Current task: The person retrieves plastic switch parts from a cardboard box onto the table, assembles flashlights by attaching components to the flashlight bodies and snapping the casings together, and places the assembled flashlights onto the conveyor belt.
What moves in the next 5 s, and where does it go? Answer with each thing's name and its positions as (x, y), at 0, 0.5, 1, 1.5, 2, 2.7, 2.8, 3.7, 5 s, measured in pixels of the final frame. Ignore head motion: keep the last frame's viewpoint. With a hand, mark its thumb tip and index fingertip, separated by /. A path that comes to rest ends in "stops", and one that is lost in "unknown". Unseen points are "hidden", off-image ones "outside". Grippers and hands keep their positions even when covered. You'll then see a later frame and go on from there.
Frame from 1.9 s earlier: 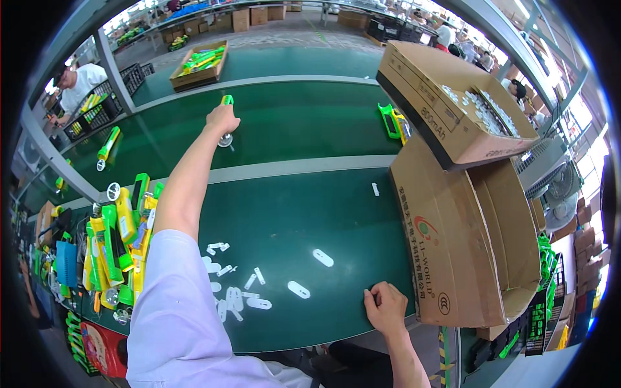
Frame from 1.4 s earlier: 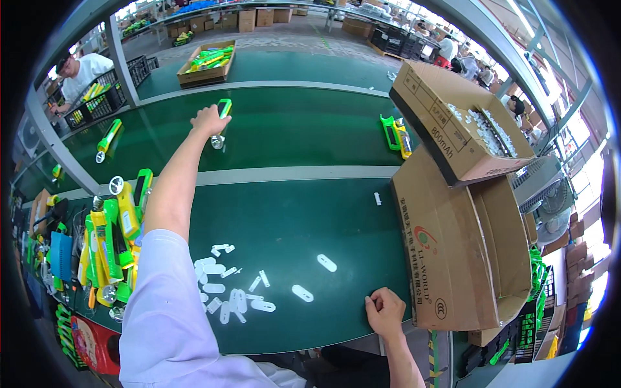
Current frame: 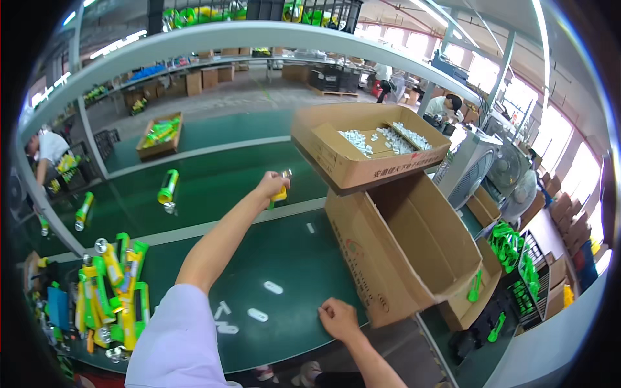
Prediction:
green and yellow flashlight: (278, 191) (286, 383) outside outside outside outside outside outside outside
left hand: (288, 181)/(279, 171) (286, 382)/(283, 342) outside/(300, 378) (279, 387)/(276, 364) (275, 383)/(280, 374) outside/(284, 386) outside/(284, 386) outside/(292, 385) (173, 327)/(174, 323)
right hand: (320, 310)/(326, 309) (312, 333)/(311, 321) (323, 377)/(309, 369) (321, 380)/(303, 372) (316, 385)/(294, 382) outside/(297, 380) outside/(297, 381) outside/(301, 380) outside

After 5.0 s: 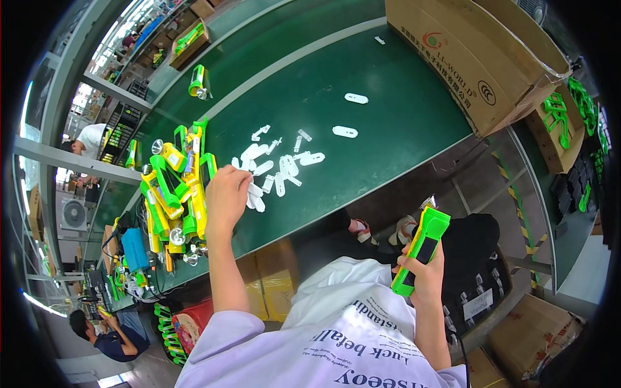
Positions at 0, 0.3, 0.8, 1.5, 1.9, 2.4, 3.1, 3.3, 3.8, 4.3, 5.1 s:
green and yellow flashlight: (420, 250) (417, 250) (416, 251) (417, 256) (416, 256) (416, 256) (415, 257) (410, 257) (416, 255) (411, 255) (412, 268)
white oval switch plate: (248, 177) (321, 206) (325, 188) (387, 233) (403, 248) (407, 245) (408, 247) (404, 247) hidden hidden hidden
left hand: (250, 182)/(250, 178) (307, 200)/(316, 198) (326, 197)/(321, 183) (377, 244)/(391, 225) (397, 260)/(405, 238) (399, 258)/(406, 238) (408, 251)/(407, 237) (413, 256)/(407, 242) (416, 259)/(405, 248) (420, 262)/(411, 241) (375, 246)/(376, 232)
right hand: (401, 261)/(416, 236) (399, 259)/(413, 236) (396, 264)/(411, 236) (396, 273)/(408, 239) (393, 273)/(409, 236) (392, 271)/(410, 235) (394, 271)/(410, 233) (391, 271)/(410, 237) (390, 272)/(402, 250) (385, 276)/(401, 257) (405, 289)/(393, 270)

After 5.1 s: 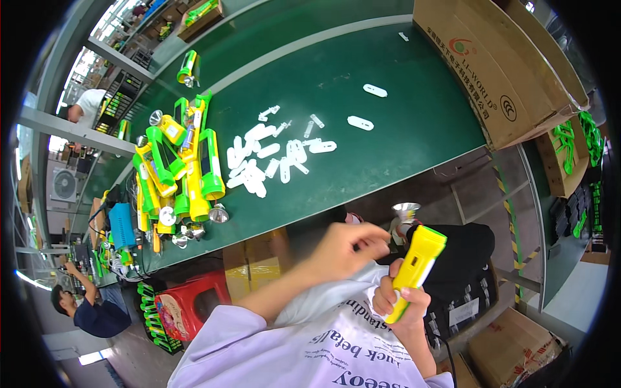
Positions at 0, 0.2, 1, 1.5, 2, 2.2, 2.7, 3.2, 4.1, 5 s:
white oval switch plate: hidden hidden (436, 272) (432, 272) (431, 270) (430, 270) (429, 267) (428, 262) (427, 261) (431, 276)
small white plastic switch piece: (282, 127) (282, 127) (282, 127) (282, 127) (287, 126) (289, 126) (293, 111) (419, 104) stops
small white switch button: hidden hidden hidden hidden hidden hidden hidden hidden (266, 113) (398, 254)
left hand: (380, 245)/(381, 230) (296, 165)/(294, 157) (271, 118)/(273, 113) (274, 120)/(274, 114) (288, 128)/(284, 125) (290, 129)/(287, 130) (295, 109)/(288, 115) (277, 79)/(294, 75) (263, 119)/(263, 116) (396, 265)/(401, 250)
right hand: (406, 292)/(395, 271) (419, 290)/(408, 269) (417, 294)/(407, 273) (413, 294)/(403, 272) (412, 291)/(404, 270) (410, 289)/(403, 269) (409, 286)/(401, 267) (410, 279)/(402, 262) (408, 279)/(400, 263) (412, 302)/(399, 277)

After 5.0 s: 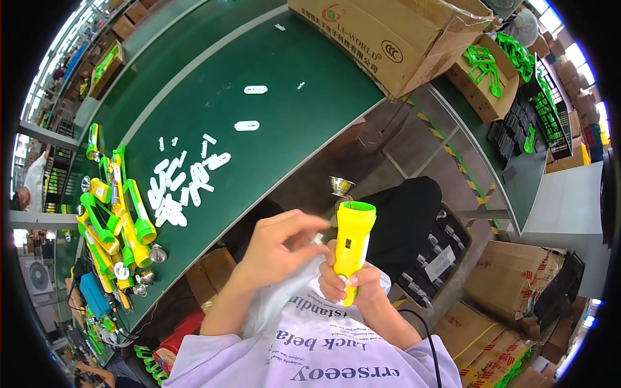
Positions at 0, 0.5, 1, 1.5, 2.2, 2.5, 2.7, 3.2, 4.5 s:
green and yellow flashlight: (351, 251) (350, 252) (351, 253) (346, 253) (339, 257) (343, 257) stops
white oval switch plate: (366, 248) (364, 250) (363, 253) (356, 251) (348, 256) (353, 255) (352, 261) (355, 257) (354, 255)
small white switch button: (318, 239) (336, 252) (342, 248) (337, 244) hidden hidden hidden hidden hidden
left hand: (321, 250)/(319, 234) (341, 254)/(333, 250) (338, 248)/(335, 243) (334, 245)/(326, 244) (334, 245)/(349, 231) (337, 241)/(350, 229) (339, 251)/(353, 231) (341, 244)/(354, 226) (339, 239)/(353, 227)
right hand: (355, 280)/(333, 260) (354, 284)/(335, 267) (352, 286)/(329, 266) (336, 281)/(325, 264) (329, 284)/(322, 273) (333, 281)/(326, 274) (332, 285)/(322, 273) (335, 282)/(328, 276) (333, 280)/(330, 279)

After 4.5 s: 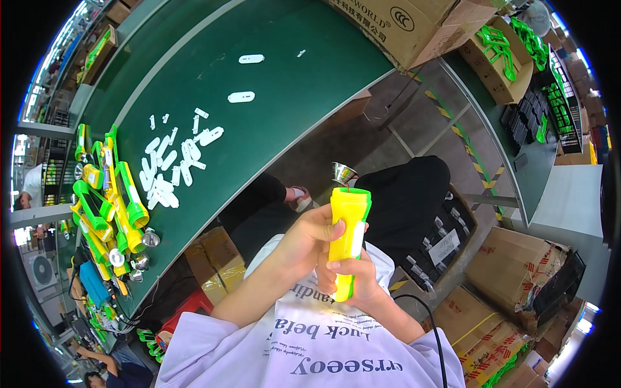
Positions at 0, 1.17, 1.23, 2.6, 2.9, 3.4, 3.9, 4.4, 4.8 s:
green and yellow flashlight: (346, 242) (47, 84) (57, 85) (98, 88) stops
green and yellow flashlight with lit bulb: hidden outside outside outside hidden (331, 204) (335, 191) (335, 214) (340, 217)
left hand: (341, 221)/(356, 207) (144, 73)/(135, 80) (134, 79)/(130, 89) outside (210, 8)/outside (293, 193)/(319, 173) (331, 221)/(319, 181) (329, 226)/(337, 218) (334, 240)/(328, 216)
right hand: (334, 266)/(330, 264) (314, 88)/(319, 77) (307, 94)/(310, 87) (316, 119)/(315, 116) (305, 96)/(307, 102) (344, 173)/(307, 191) (349, 171)/(329, 168) (334, 191)/(332, 196) (354, 202)/(331, 194)

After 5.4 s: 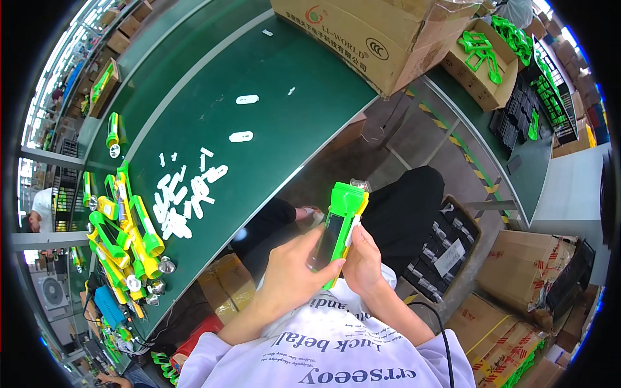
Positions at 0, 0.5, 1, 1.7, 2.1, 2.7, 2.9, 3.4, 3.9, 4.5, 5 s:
left hand: (338, 262)/(327, 225) (335, 266)/(328, 226) (337, 268)/(327, 226) (330, 247)/(323, 220) (327, 254)/(324, 223) (323, 262)/(324, 223) (323, 262)/(324, 223) (328, 265)/(328, 223) (333, 264)/(333, 220) (339, 270)/(334, 221) (338, 270)/(336, 228)
right hand: (357, 223)/(332, 213) (363, 226)/(338, 209) (358, 223)/(337, 207) (347, 221)/(337, 206) (337, 226)/(340, 205) (333, 261)/(341, 201) (330, 262)/(339, 201) (336, 254)/(355, 199) (341, 250)/(374, 195) (360, 233)/(372, 193) (355, 234)/(354, 197)

